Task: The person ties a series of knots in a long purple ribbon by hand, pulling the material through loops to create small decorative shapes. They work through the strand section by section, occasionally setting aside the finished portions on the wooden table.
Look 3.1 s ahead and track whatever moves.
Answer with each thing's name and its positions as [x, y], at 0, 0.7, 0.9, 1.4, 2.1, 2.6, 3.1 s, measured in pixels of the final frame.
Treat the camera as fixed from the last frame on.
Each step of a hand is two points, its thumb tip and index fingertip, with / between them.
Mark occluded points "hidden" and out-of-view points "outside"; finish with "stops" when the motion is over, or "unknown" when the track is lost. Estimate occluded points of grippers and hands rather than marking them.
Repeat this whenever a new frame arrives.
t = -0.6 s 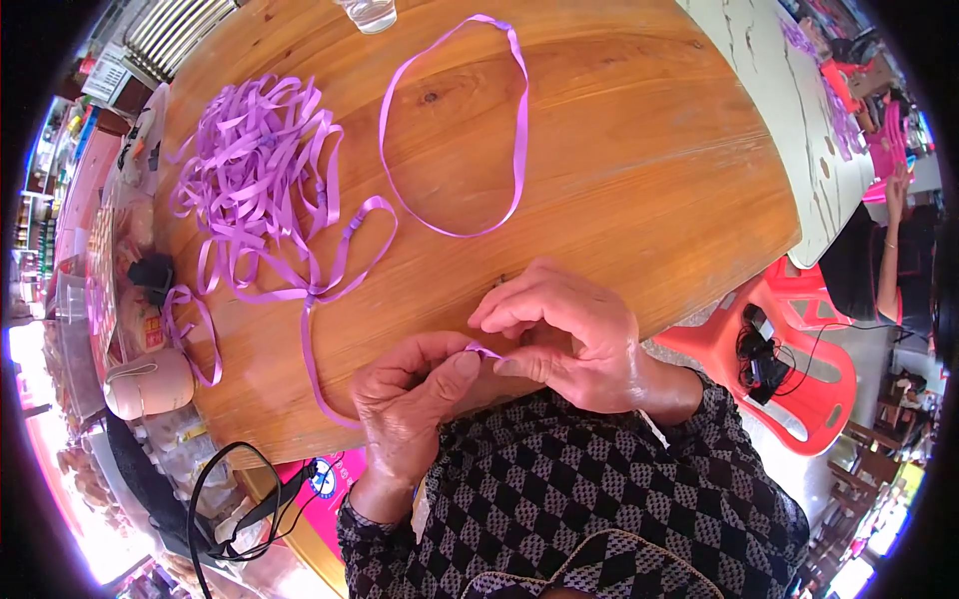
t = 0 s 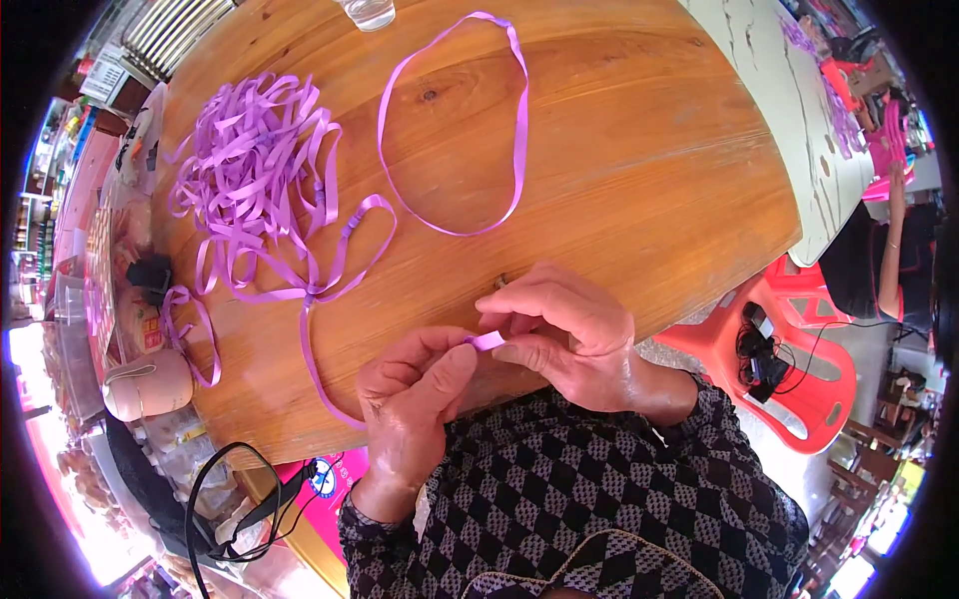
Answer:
long purple ribbon: [485, 341] [475, 347] [470, 343] [466, 345] [479, 360] [481, 368] [495, 373]
left hand: [462, 349]/[466, 337] [452, 340]/[458, 332] [444, 334]/[450, 327] [437, 335]/[442, 320] [478, 369]/[472, 352] [470, 379]/[464, 357] [476, 373]/[476, 353]
right hand: [496, 353]/[488, 307] [493, 348]/[491, 336] [492, 346]/[489, 332] [483, 348]/[481, 321] [490, 360]/[489, 339] [490, 404]/[455, 341] [485, 403]/[455, 358]

